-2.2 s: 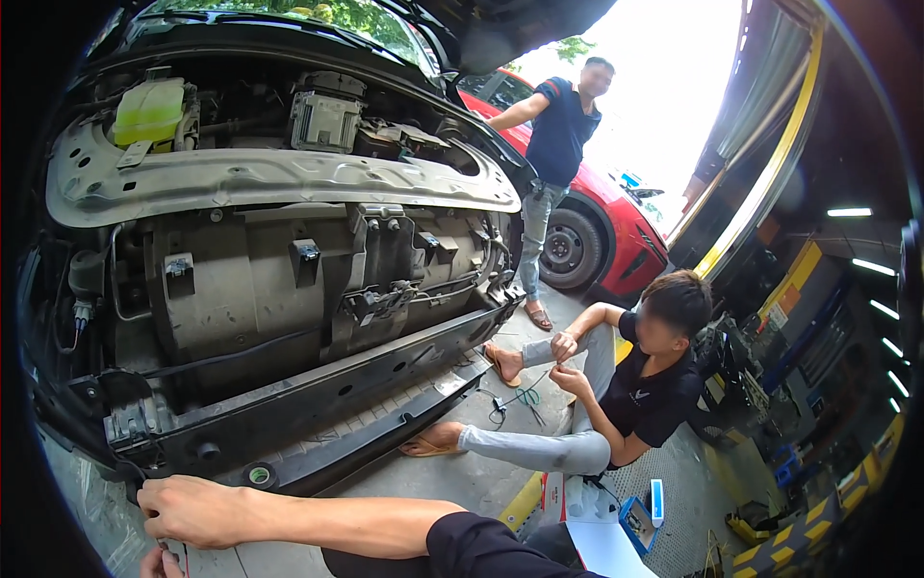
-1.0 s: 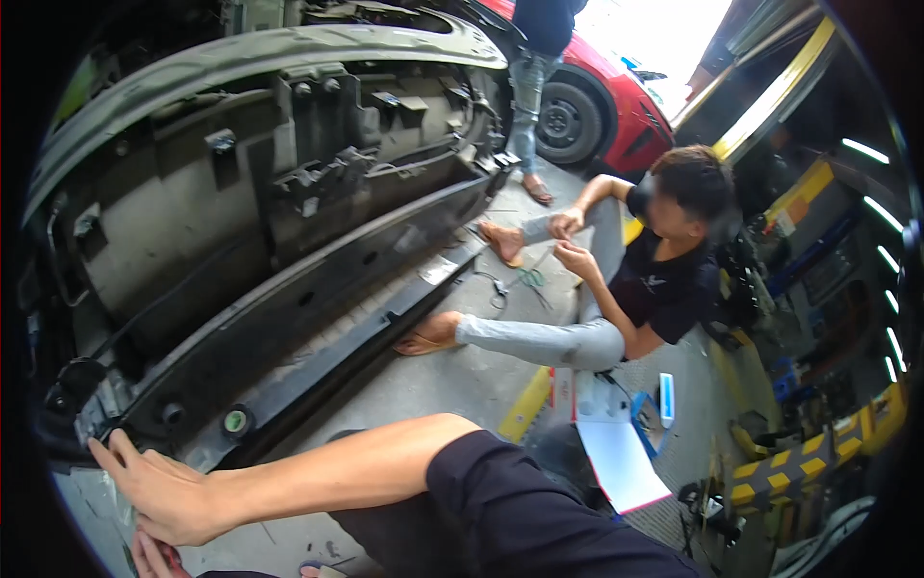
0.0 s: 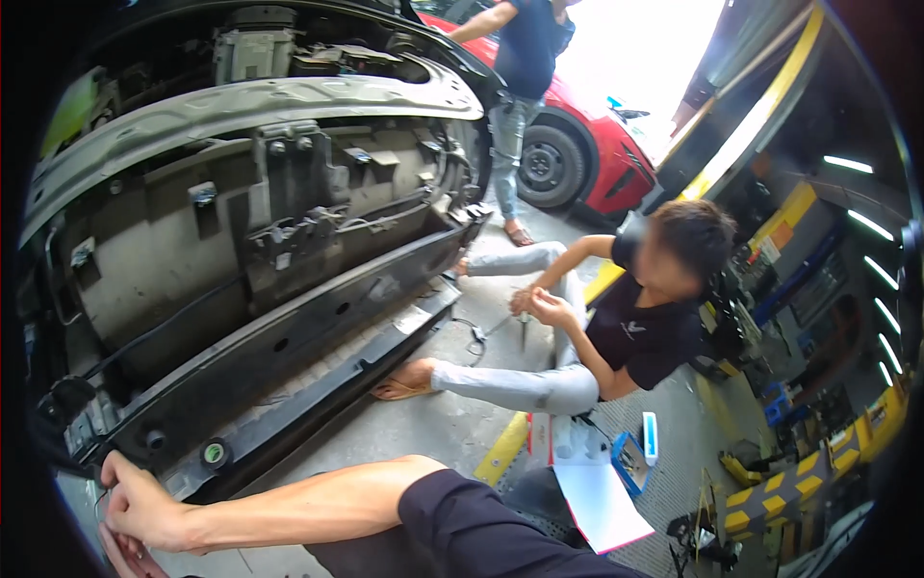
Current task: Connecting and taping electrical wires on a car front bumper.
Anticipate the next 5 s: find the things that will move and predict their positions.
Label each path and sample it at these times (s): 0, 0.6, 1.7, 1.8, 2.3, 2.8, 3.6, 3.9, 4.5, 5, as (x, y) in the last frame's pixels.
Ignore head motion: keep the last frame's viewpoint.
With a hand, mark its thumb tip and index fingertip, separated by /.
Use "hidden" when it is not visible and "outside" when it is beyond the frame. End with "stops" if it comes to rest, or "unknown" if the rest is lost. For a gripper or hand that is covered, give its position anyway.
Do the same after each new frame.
black electrical tape roll: (215, 454) (215, 454) (215, 454) (215, 454) (215, 453) (222, 452) (182, 454) (174, 480) (180, 523) (183, 532)
red and black wire with connector: (135, 532) (127, 496) (114, 523) (131, 558) (169, 515) (173, 489) (174, 496) (166, 504) (111, 486) (111, 486)
right hand: (116, 513)/(110, 483) (129, 484)/(127, 459) (489, 566)/(496, 564) (487, 565)/(495, 566) (244, 470)/(222, 446) (241, 464)/(246, 457) (197, 482)/(195, 454) (181, 476)/(191, 480) (188, 489)/(199, 487) (199, 535)/(192, 521)

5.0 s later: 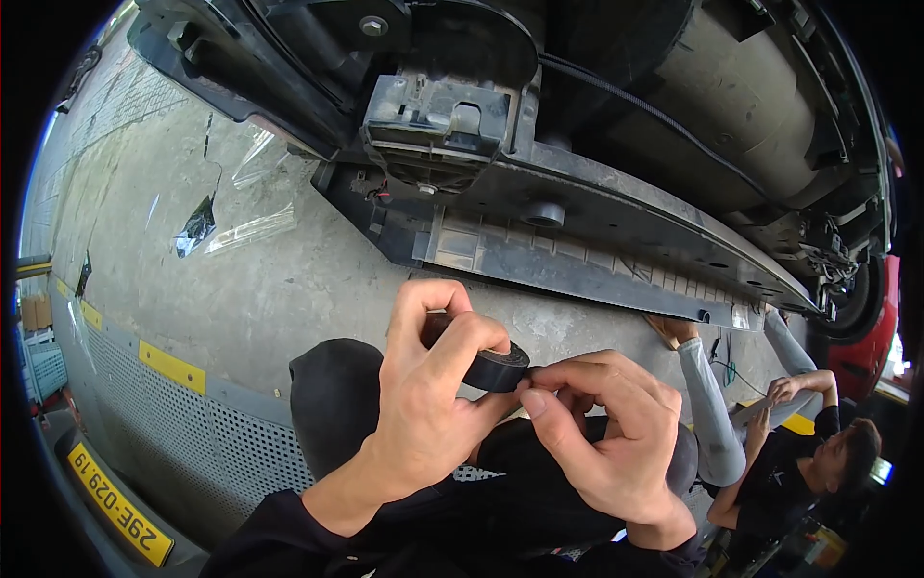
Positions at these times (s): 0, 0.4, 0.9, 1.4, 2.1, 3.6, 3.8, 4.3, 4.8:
black electrical tape roll: (488, 361) (494, 368) (540, 393) (516, 354) (530, 362) (515, 381) (516, 382) (532, 380) (616, 482)
short strip of black tape: hidden hidden hidden hidden hidden (575, 388) (569, 385) (582, 380) (651, 336)
left hand: (513, 376)/(502, 343) (508, 383)/(512, 345) (498, 408)/(556, 375) (483, 386)/(535, 343) (542, 411)/(552, 348) (540, 418)/(533, 331) (538, 414)/(531, 348) (548, 415)/(550, 344) (615, 463)/(635, 405)
right hand: (530, 397)/(542, 377) (531, 388)/(542, 380) (595, 409)/(603, 402) (590, 370)/(593, 334) (592, 372)/(622, 330) (567, 388)/(588, 362) (561, 386)/(584, 384) (573, 379)/(595, 382) (642, 326)/(662, 330)

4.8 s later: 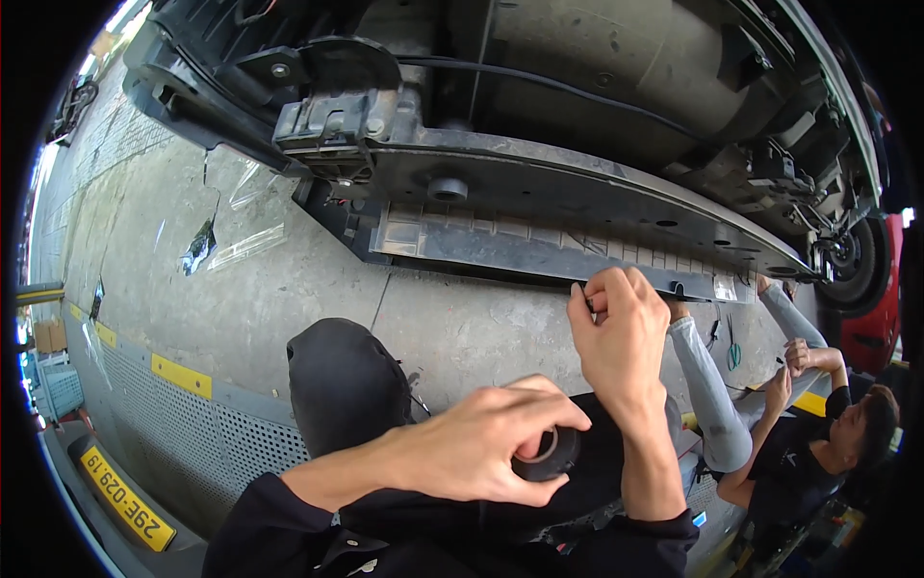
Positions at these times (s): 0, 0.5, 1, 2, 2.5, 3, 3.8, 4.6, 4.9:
black electrical tape roll: (544, 449) (534, 327) (523, 248) stops
red and black wire with connector: (344, 201) (344, 201) (344, 201) (319, 244) (368, 255) (367, 264) (370, 261) (365, 264) (366, 267)
short strip of black tape: (586, 299) (619, 312) (592, 345) (344, 270) (372, 256) (368, 268) (374, 265) (367, 267) (368, 270)
left hand: (548, 431)/(562, 367) (523, 280)/(545, 256) (326, 236)/(317, 223) (326, 234)/(326, 258) (364, 271)/(381, 263) (363, 291)/(366, 273) (362, 288)/(367, 274) (351, 273)/(369, 272) (352, 275)/(362, 264)
right hand: (577, 290)/(595, 291) (613, 310)/(636, 312) (586, 348)/(615, 315) (329, 280)/(349, 245) (369, 255)/(392, 227) (358, 268)/(389, 240) (366, 264)/(390, 234) (361, 269)/(380, 237) (369, 271)/(385, 242)

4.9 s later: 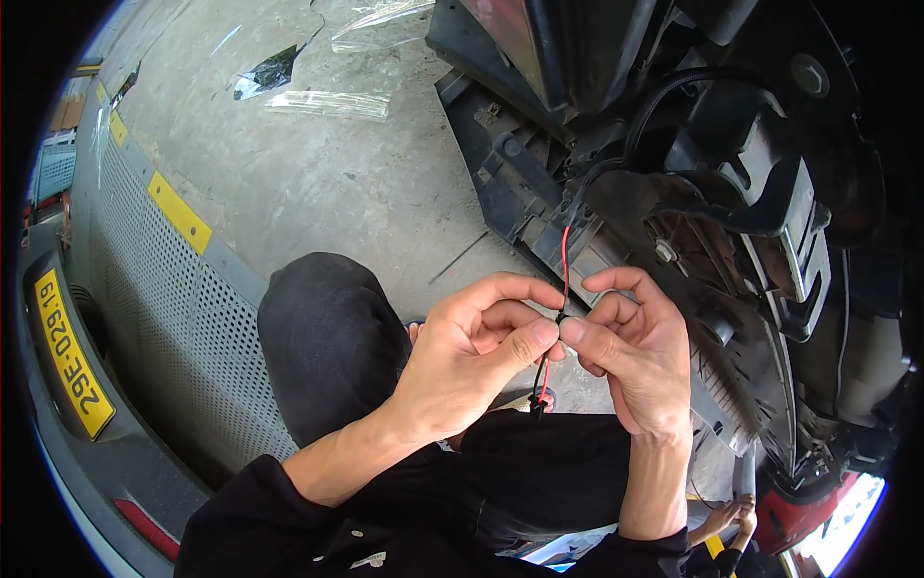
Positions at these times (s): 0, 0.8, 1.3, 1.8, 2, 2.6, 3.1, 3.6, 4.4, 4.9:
red and black wire with connector: (562, 315) (559, 321) (543, 315) (532, 309) (535, 313) (532, 319) (533, 316) (526, 307) (499, 312) (513, 325)
short strip of black tape: (563, 321) (556, 334) (537, 333) (529, 328) (526, 329) (524, 333) (526, 326) (520, 319) (505, 306) (515, 318)
left hand: (552, 330)/(558, 306) (539, 314)/(563, 310) (518, 337)/(510, 311) (506, 326)/(519, 304) (511, 340)/(528, 313) (523, 348)/(524, 307) (511, 343)/(523, 313) (490, 332)/(503, 301) (492, 334)/(483, 311) (502, 346)/(481, 323)
right hand: (568, 329)/(588, 285) (563, 335)/(575, 297) (550, 331)/(566, 297) (543, 353)/(560, 306) (532, 353)/(542, 315) (548, 348)/(555, 322) (545, 337)/(554, 319) (549, 338)/(550, 295) (525, 337)/(541, 278) (533, 310)/(567, 254)

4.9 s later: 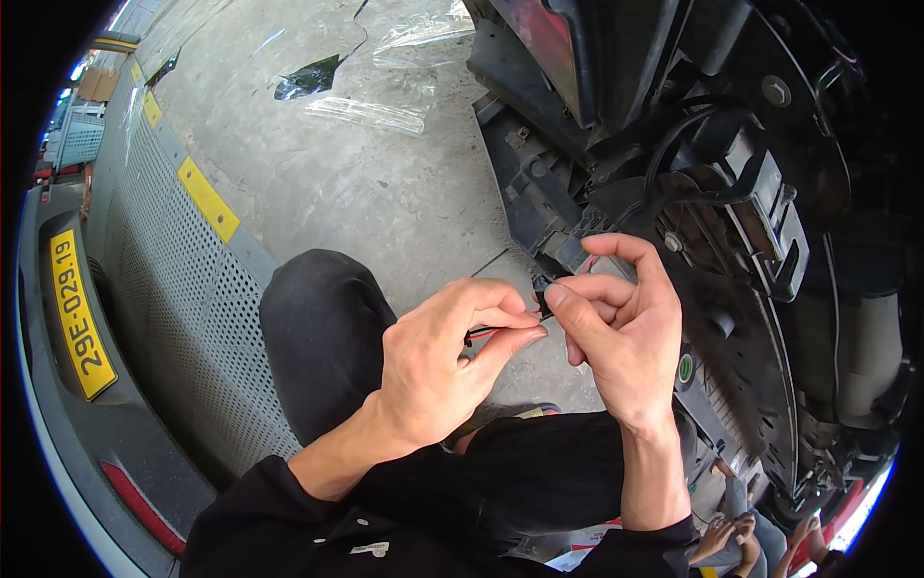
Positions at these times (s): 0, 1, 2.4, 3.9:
red and black wire with connector: (540, 311) (555, 330) (575, 327) (553, 318)
short strip of black tape: (543, 303) (548, 332) (561, 337) (553, 321)
left hand: (529, 330)/(516, 302) (528, 330)/(533, 296) (539, 342)/(548, 304) (531, 338)/(537, 311)
right hand: (559, 296)/(589, 254) (558, 352)/(571, 331) (575, 352)/(575, 349) (576, 337)/(574, 312)

